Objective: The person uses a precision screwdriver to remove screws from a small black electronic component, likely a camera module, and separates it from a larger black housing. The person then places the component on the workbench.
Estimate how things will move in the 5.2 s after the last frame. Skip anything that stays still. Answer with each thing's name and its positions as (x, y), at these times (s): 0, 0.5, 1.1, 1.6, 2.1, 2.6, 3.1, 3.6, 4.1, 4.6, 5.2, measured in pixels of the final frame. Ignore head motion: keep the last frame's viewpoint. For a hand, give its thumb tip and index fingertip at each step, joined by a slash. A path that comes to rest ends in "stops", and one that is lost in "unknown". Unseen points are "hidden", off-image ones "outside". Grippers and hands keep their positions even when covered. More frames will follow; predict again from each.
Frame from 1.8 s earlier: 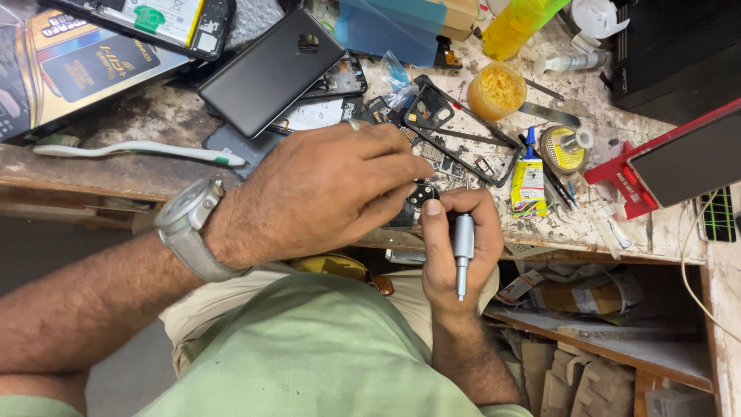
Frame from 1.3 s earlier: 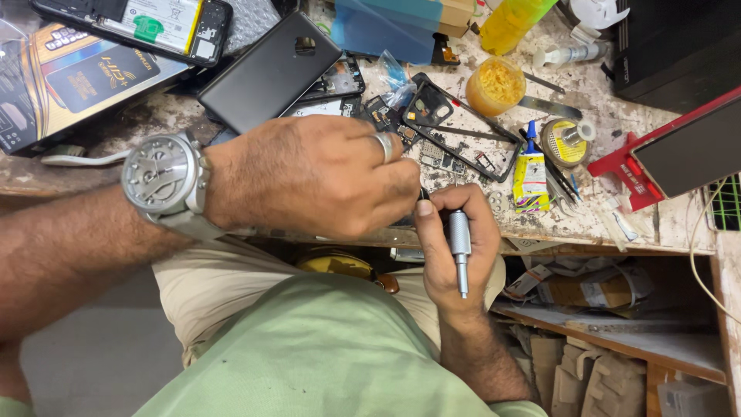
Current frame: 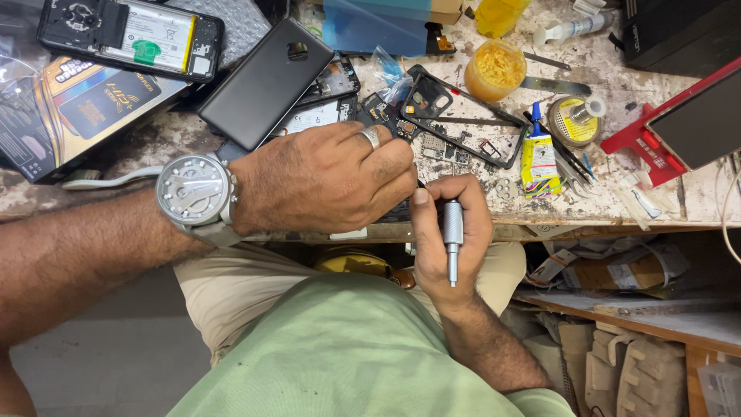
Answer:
silver precision screwdriver: (453, 227) (448, 226) (473, 211) (495, 219) (484, 225) (473, 240) (470, 236) (453, 231) (452, 231) (465, 239) (487, 228)
small black square camera lens cover: (420, 185) (401, 191) (430, 175) (445, 182) (437, 187) (432, 195) (431, 194) (434, 197) (433, 188) stops
left hand: (382, 184)/(375, 172) (376, 190)/(369, 176) (375, 230)/(369, 203) (409, 237)/(387, 226) (426, 190)/(430, 179) (413, 208)/(418, 190) (411, 216)/(414, 199) (418, 218)/(417, 203) (423, 188)/(419, 181) (418, 180)/(418, 186) (416, 189)/(416, 189)
right hand: (421, 192)/(429, 200) (417, 191)/(425, 199) (441, 182)/(449, 186) (462, 187)/(472, 187) (445, 195)/(453, 192) (443, 198)/(451, 190) (441, 200)/(449, 190) (448, 193)/(452, 186) (447, 187)/(454, 180) (455, 198)/(463, 194) (442, 194)/(451, 179)

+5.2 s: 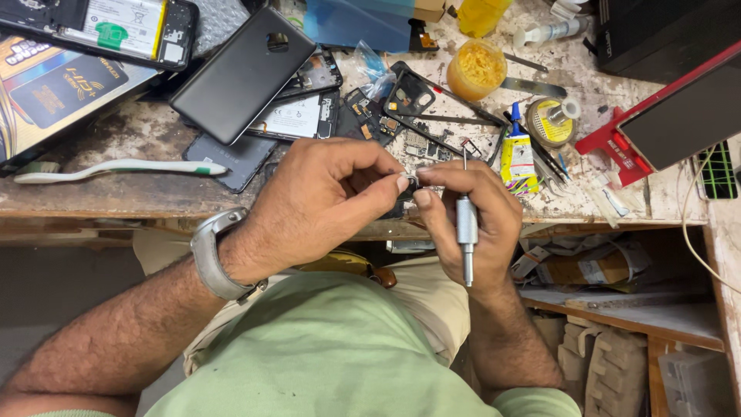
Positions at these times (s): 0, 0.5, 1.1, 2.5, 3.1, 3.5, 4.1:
silver precision screwdriver: (467, 225) (434, 228) (450, 226) (458, 212) (438, 206) (440, 209) (417, 221)
small black square camera lens cover: (412, 183) (407, 189) (396, 173) (405, 182) (388, 177) (385, 172) (386, 180)
left hand: (398, 185)/(397, 185) (401, 185)/(398, 186) (386, 164)/(385, 174) (393, 200)/(397, 178) (377, 192)/(377, 172) (373, 187)/(373, 169) (376, 200)/(375, 174)
right hand: (424, 191)/(432, 176) (423, 181)/(434, 180) (420, 183)/(432, 187) (416, 183)/(415, 180) (399, 178)/(398, 177) (402, 174)/(407, 165) (396, 182)/(407, 176)

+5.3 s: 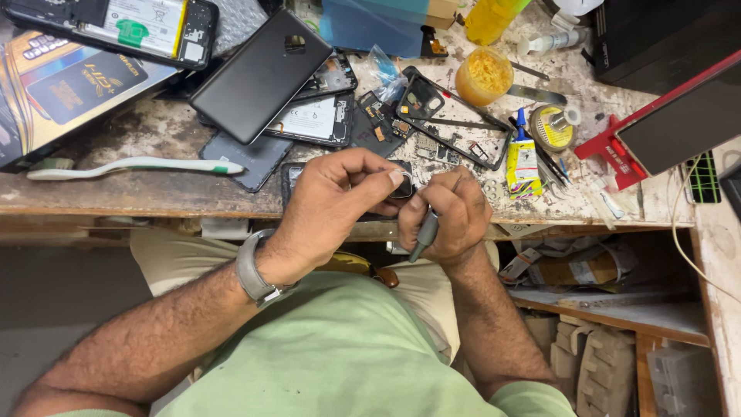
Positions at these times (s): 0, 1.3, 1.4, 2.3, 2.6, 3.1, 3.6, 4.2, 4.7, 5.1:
silver precision screwdriver: (427, 228) (487, 218) (483, 212) (420, 219) (410, 215) (419, 207) (425, 208) (427, 217) (441, 214) (420, 217)
small black square camera lens cover: (401, 186) (366, 155) (364, 160) (389, 177) (391, 175) (397, 168) (394, 169) (393, 175) (388, 166) (387, 169)
left hand: (393, 175)/(400, 176) (352, 163)/(359, 138) (352, 167)/(359, 149) (379, 185)/(384, 164) (379, 179)/(386, 158) (389, 181)/(400, 145) (392, 189)/(396, 149) (392, 193)/(392, 158) (382, 187)/(382, 147) (383, 190)/(387, 147)
right hand: (422, 189)/(428, 190) (457, 184)/(471, 188) (459, 181)/(468, 182) (403, 185)/(407, 170) (402, 186)/(406, 166) (415, 176)/(417, 165) (417, 177)/(420, 169) (417, 187)/(421, 182) (408, 177)/(416, 162) (405, 174)/(411, 169)

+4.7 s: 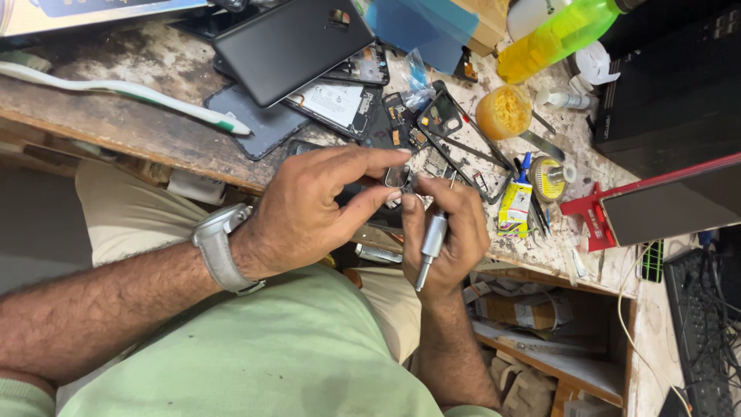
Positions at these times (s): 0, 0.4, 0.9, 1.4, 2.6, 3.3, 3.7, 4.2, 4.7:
silver precision screwdriver: (434, 237) (412, 235) (418, 232) (416, 244) (462, 242) (437, 234) (414, 229) (405, 233) (396, 246)
small black square camera lens cover: (397, 177) (396, 181) (400, 178) (399, 158) (403, 184) (398, 193) (383, 198) (382, 201) (382, 205)
left hand: (386, 197)/(399, 158) (389, 201)/(406, 160) (385, 196)/(404, 159) (391, 179)/(398, 136) (394, 206)/(406, 160) (368, 210)/(407, 194) (356, 206)/(387, 195) (365, 204)/(393, 190) (372, 213)/(389, 181)
right hand: (411, 192)/(425, 181) (408, 189)/(418, 187) (413, 186)/(421, 189) (397, 198)/(407, 196) (441, 202)/(448, 191) (402, 207)/(402, 203) (385, 204)/(386, 206) (393, 199)/(399, 200) (395, 207)/(408, 208)

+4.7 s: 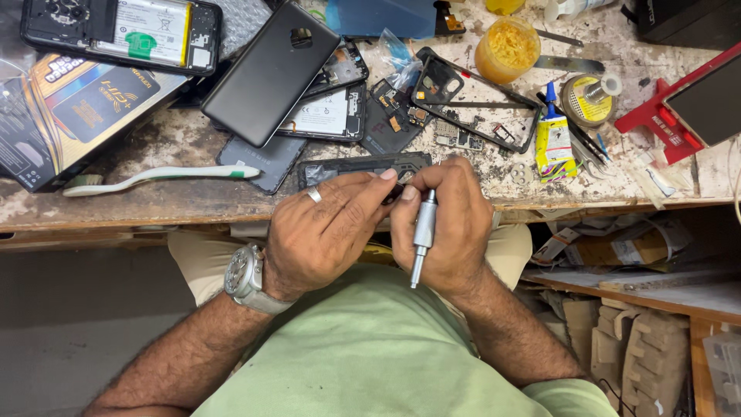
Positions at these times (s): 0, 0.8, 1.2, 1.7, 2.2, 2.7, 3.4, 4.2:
silver precision screwdriver: (425, 227) (440, 236) (456, 212) (456, 216) (448, 216) (425, 216) (419, 230) (450, 209)
small black square camera lens cover: (396, 192) (374, 183) (383, 191) (391, 196) hidden hidden (374, 178) (391, 191)
left hand: (389, 203)/(388, 169) (384, 204)/(368, 160) (387, 208)/(375, 172) (389, 210)/(386, 178) (378, 210)/(394, 179) (376, 205)/(389, 171) (378, 196)/(362, 162) (385, 206)/(383, 172)
right hand: (413, 189)/(424, 186) (416, 199)/(424, 192) (417, 187)/(422, 183) (410, 199)/(411, 192) (413, 195)/(417, 186) (409, 188)/(416, 182) stops

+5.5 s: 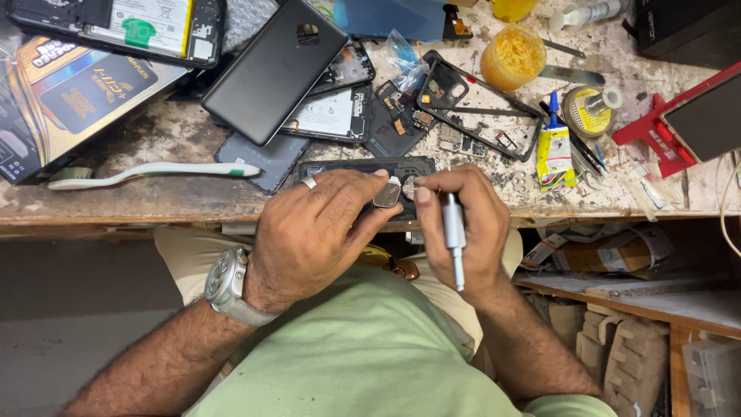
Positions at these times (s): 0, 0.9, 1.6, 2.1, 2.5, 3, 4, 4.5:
silver precision screwdriver: (454, 227) (464, 208) (458, 233) (469, 214) (462, 217) (458, 223) (459, 233) (444, 241)
small black square camera lens cover: (387, 193) (406, 193) (401, 197) (407, 197) (396, 205) (391, 215) (394, 212) (379, 219)
left hand: (391, 215)/(378, 179) (401, 225)/(402, 159) (386, 195)/(390, 189) (375, 200)/(385, 184) (352, 220)/(369, 204) (346, 230)/(358, 213) (372, 216)/(368, 209) (359, 225)/(354, 214)
right hand: (425, 189)/(428, 185) (419, 194)/(421, 189) (413, 203)/(426, 199) (422, 197)/(427, 195) (412, 205)/(416, 206) (407, 216)/(412, 214) (409, 215)/(413, 211) (394, 224)/(401, 221)

